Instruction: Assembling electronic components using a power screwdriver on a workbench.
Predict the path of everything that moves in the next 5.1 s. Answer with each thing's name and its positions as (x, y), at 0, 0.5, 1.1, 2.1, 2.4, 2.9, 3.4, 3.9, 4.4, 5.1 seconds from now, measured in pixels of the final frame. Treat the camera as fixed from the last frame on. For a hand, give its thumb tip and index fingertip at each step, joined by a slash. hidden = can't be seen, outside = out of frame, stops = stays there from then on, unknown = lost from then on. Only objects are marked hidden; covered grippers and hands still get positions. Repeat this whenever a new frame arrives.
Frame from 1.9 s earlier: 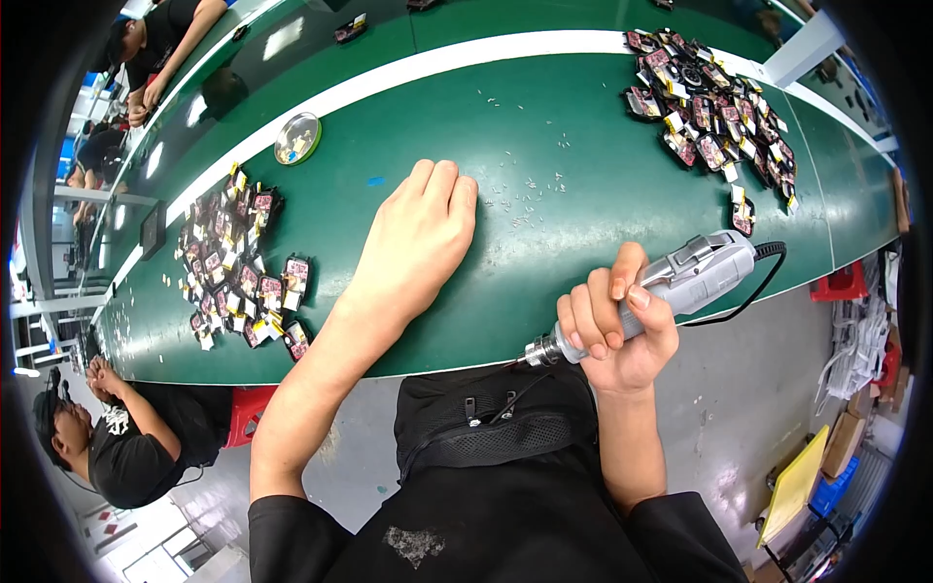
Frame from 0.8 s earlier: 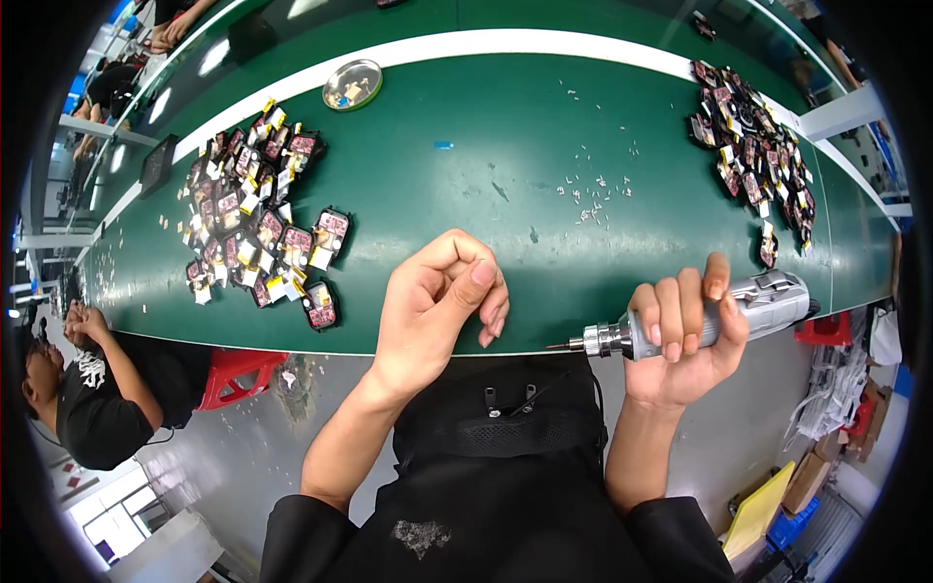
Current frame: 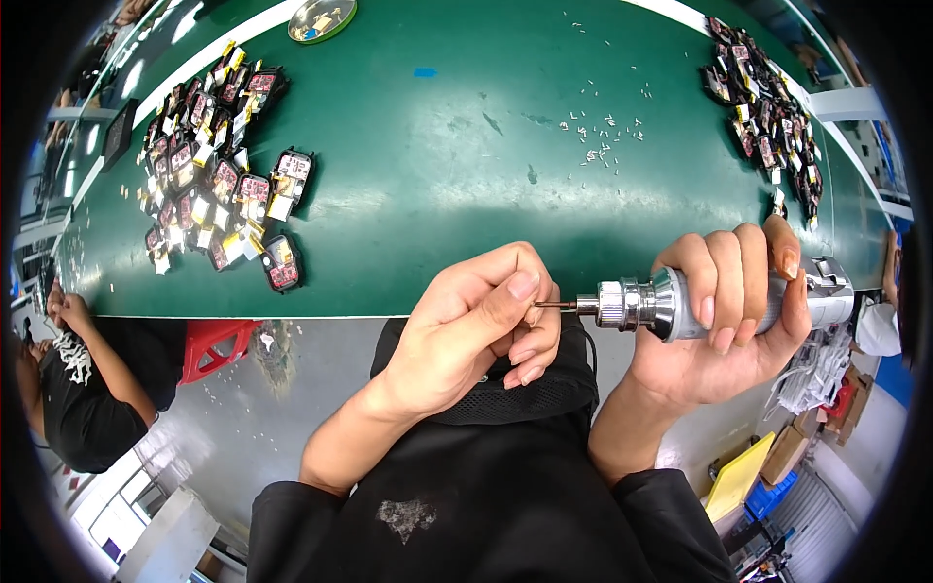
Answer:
silver power screwdriver: (725, 302) (731, 310) (718, 258) (707, 251) (701, 256) (700, 264) (606, 320) (688, 314) (678, 246) (658, 213)
black electronic module with red board: hidden hidden outside (451, 130) (484, 191) (507, 209) (526, 232) (503, 250) (502, 267) (490, 270)
left hand: (528, 268)/(527, 318) (548, 277)/(531, 312) (326, 62)/(317, 92) (457, 199)/(459, 133) (474, 253)/(475, 187) (475, 222)/(497, 194) (483, 271)/(494, 240) (466, 275)/(490, 248) (481, 314)/(496, 268) (485, 311)/(488, 269)
right hand: (808, 284)/(794, 271) (806, 298)/(794, 285) (740, 231)/(729, 228) (713, 229)/(700, 233) (717, 231)/(706, 231) (721, 242)/(709, 239) (560, 310)/(556, 295) (712, 302)/(687, 289) (752, 214)/(719, 204) (651, 215)/(635, 219)

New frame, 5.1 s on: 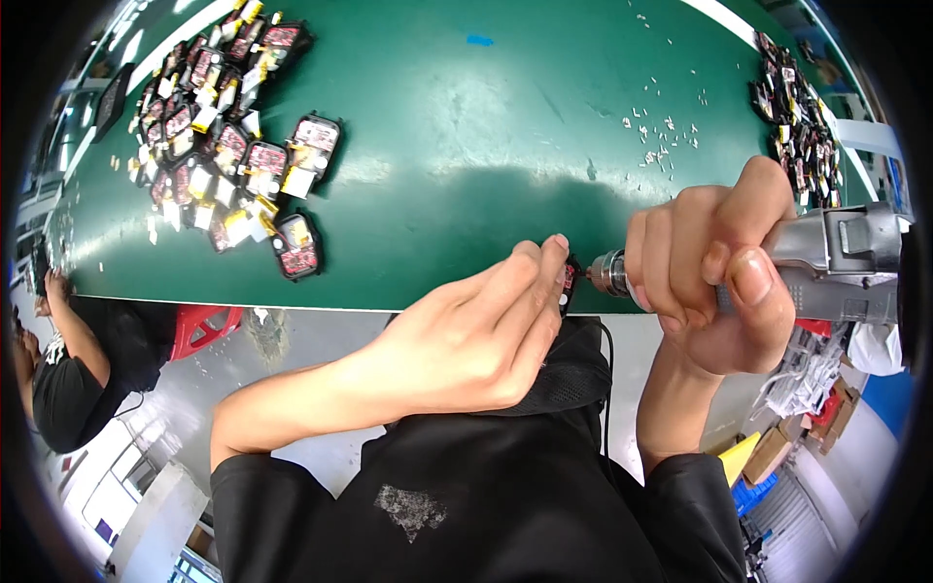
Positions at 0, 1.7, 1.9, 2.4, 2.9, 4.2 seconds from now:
silver power screwdriver: (758, 265) (764, 311) (778, 347) (769, 343) (772, 347) (755, 274)
left hand: (530, 314)/(539, 272) (543, 252)/(535, 257) (584, 304)/(580, 317) (592, 318)/(587, 342) (601, 315)/(585, 335) outside
right hand: (758, 270)/(730, 262) (788, 296)/(778, 296) (832, 338)/(819, 326) (829, 339)/(820, 326) (825, 343)/(815, 329) (735, 263)/(723, 256)

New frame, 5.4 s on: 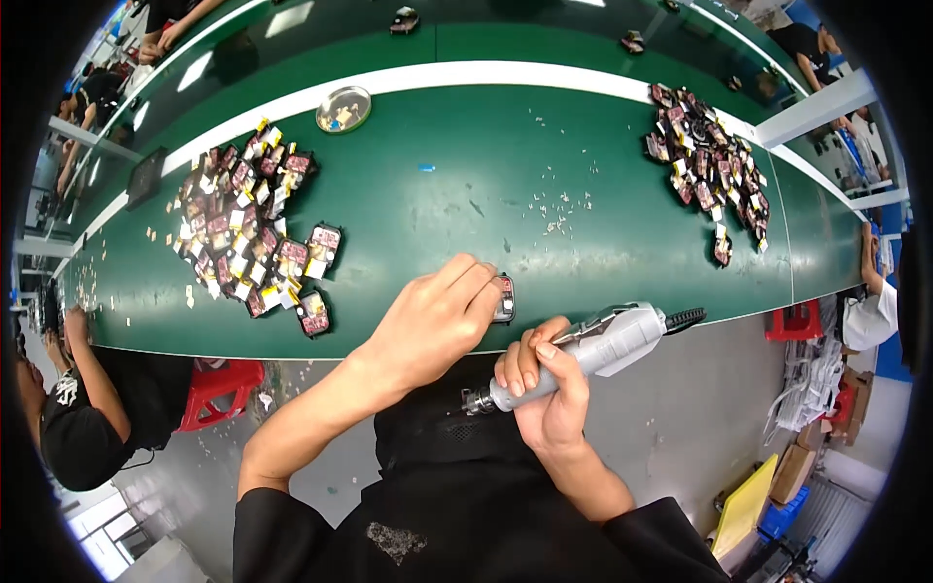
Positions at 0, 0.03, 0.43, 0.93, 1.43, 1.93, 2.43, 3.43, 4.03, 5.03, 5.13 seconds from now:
silver power screwdriver: (576, 357) (574, 358) (585, 359) (626, 289) (600, 256) (641, 280) (647, 293) stops
black electronic module with red board: (499, 297) (501, 305) (505, 325) (509, 327) (511, 319) (503, 329) hidden hidden hidden hidden hidden
pile of black electronic modules: (251, 226) (251, 226) (251, 226) (251, 226) (251, 226) (251, 226) (238, 223) (210, 211) (201, 218) (179, 243) (179, 243)
black electronic module with red board: (404, 20) (404, 20) (404, 20) (404, 20) (404, 20) (404, 20) (404, 20) (404, 20) (404, 20) (288, 53) (286, 57)
left hand: (476, 309)/(486, 287) (480, 315)/(491, 292) (481, 349)/(497, 313) (475, 356)/(494, 316) (477, 354)/(494, 311) (480, 357)/(494, 318) (361, 270)/(332, 207) (199, 273)/(193, 223) (290, 172)/(273, 144) (292, 70)/(270, 49) (291, 70)/(271, 53)
right hand: (547, 344)/(543, 345) (545, 345)/(541, 343) (576, 351)/(565, 348) (665, 263)/(634, 261) (599, 237)/(596, 256) (604, 296)/(596, 295) (647, 277)/(638, 281) stops

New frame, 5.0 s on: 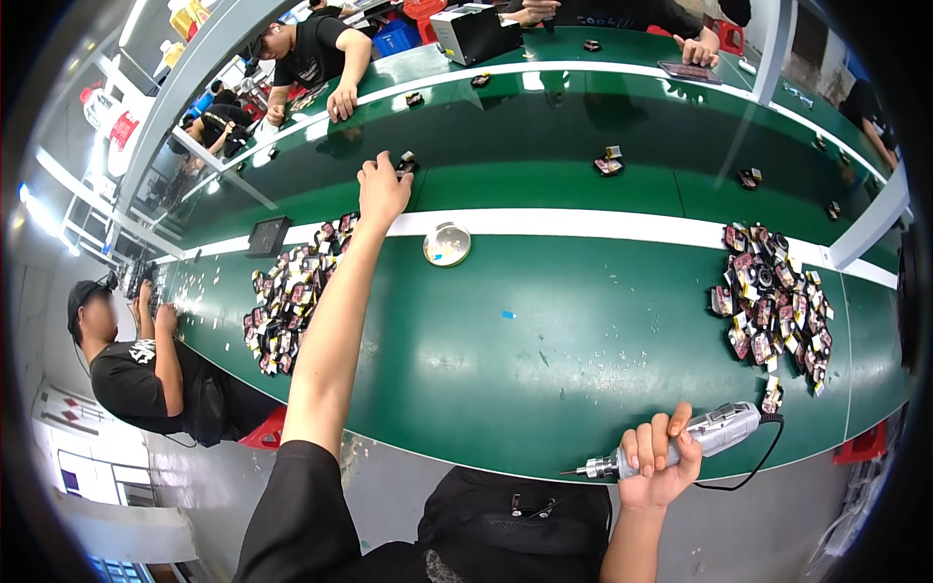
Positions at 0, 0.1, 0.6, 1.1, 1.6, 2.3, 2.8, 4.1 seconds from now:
silver power screwdriver: (682, 442) (681, 443) (684, 445) (690, 435) (686, 432) (701, 418) (685, 434) (690, 442)
black electronic module with red board: (608, 162) (608, 162) (613, 160) (796, 229) hidden hidden hidden hidden
clear plastic bag of screws: hidden hidden hidden hidden hidden hidden (499, 347) (531, 329)
heap of small silver screws: hidden hidden hidden hidden hidden hidden (485, 379) (494, 351)
left hand: (411, 177)/(392, 152) (410, 174)/(393, 154) (590, 175)/(603, 147) (748, 242)/(770, 222) unknown
right hand: (688, 430)/(680, 433) (687, 430)/(679, 432) (683, 437)/(675, 435) (675, 430)/(670, 430) (671, 417)/(668, 425) (664, 407)/(661, 438) (685, 413)/(678, 417) (688, 425)/(680, 427)

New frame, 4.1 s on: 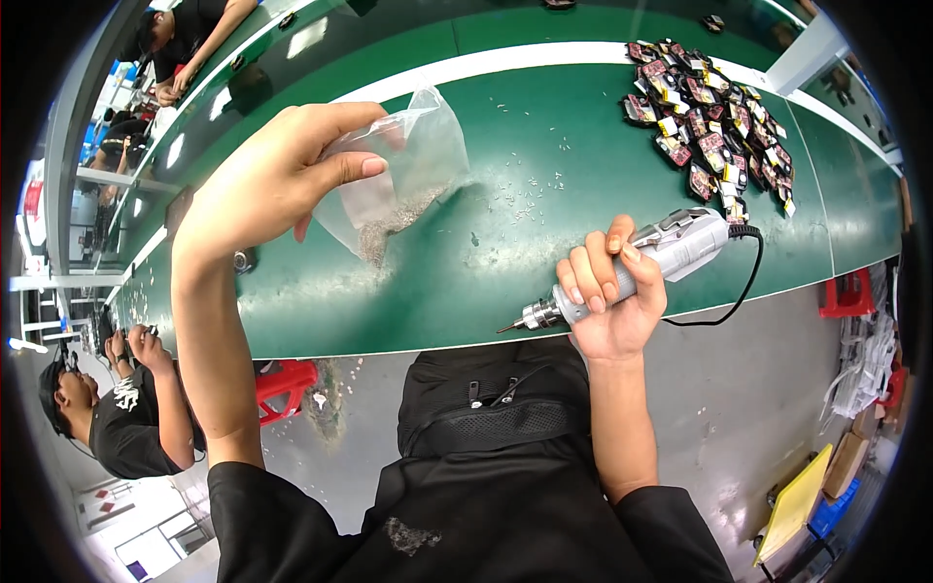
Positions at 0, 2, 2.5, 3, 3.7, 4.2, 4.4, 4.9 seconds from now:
clear plastic bag of screws: (397, 175) (390, 160) (365, 163) (352, 168) (294, 203) (206, 155) hidden hidden
heap of small silver screws: (394, 226) (418, 197) (461, 182) (448, 183) stops
left hand: (371, 161)/(380, 129) (362, 183)/(376, 173) (339, 190)/(357, 178) (324, 195)/(341, 182) (282, 235)/(306, 206) (221, 198)/(249, 149) unknown
right hand: (632, 245)/(622, 250) (634, 248)/(625, 251) (633, 248)/(623, 252) (636, 248)/(626, 253) (633, 242)/(624, 247) (622, 250)/(614, 253) (629, 244)/(622, 247) (609, 241)/(607, 241)

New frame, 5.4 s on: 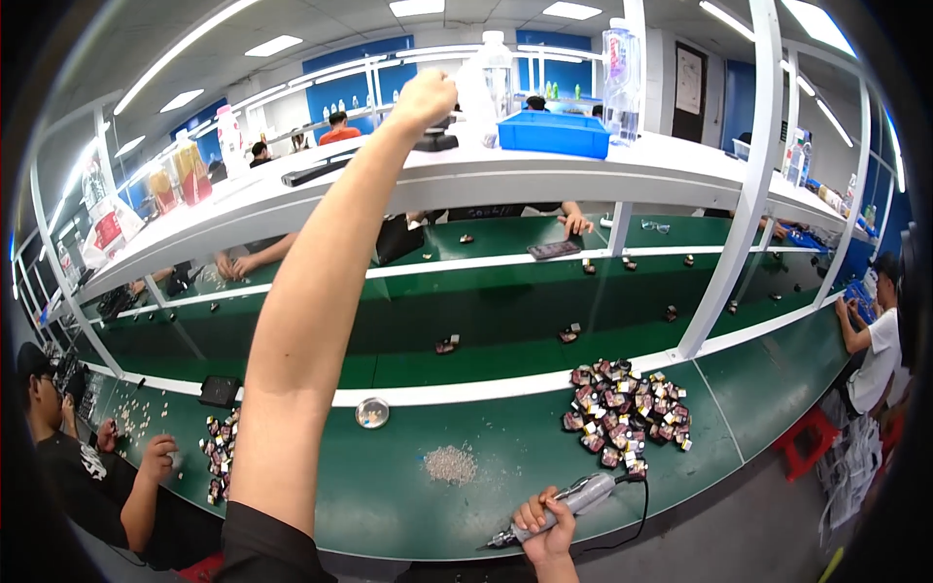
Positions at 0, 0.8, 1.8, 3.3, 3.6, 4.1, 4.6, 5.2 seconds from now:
silver power screwdriver: (564, 507) (556, 505) (546, 515) (524, 524) (537, 514) (547, 511) (545, 511) (518, 531)
black electronic module with red board: (446, 344) (446, 344) hidden hidden hidden (378, 349) (377, 357) (413, 514)
left hand: (445, 83)/(443, 88) (405, 458)/(408, 450) (433, 528)/(438, 538) (458, 542)/(456, 552) (417, 506)/(428, 507) (380, 351)/(365, 348) (377, 366)/(380, 351) (410, 540)/(421, 517)
right hand: (550, 499)/(547, 502) (559, 495)/(555, 496) (565, 493)/(559, 492) (542, 510)/(540, 505) (555, 497)/(551, 495) (548, 501)/(545, 502) (544, 502)/(541, 503) (524, 522)/(519, 522)

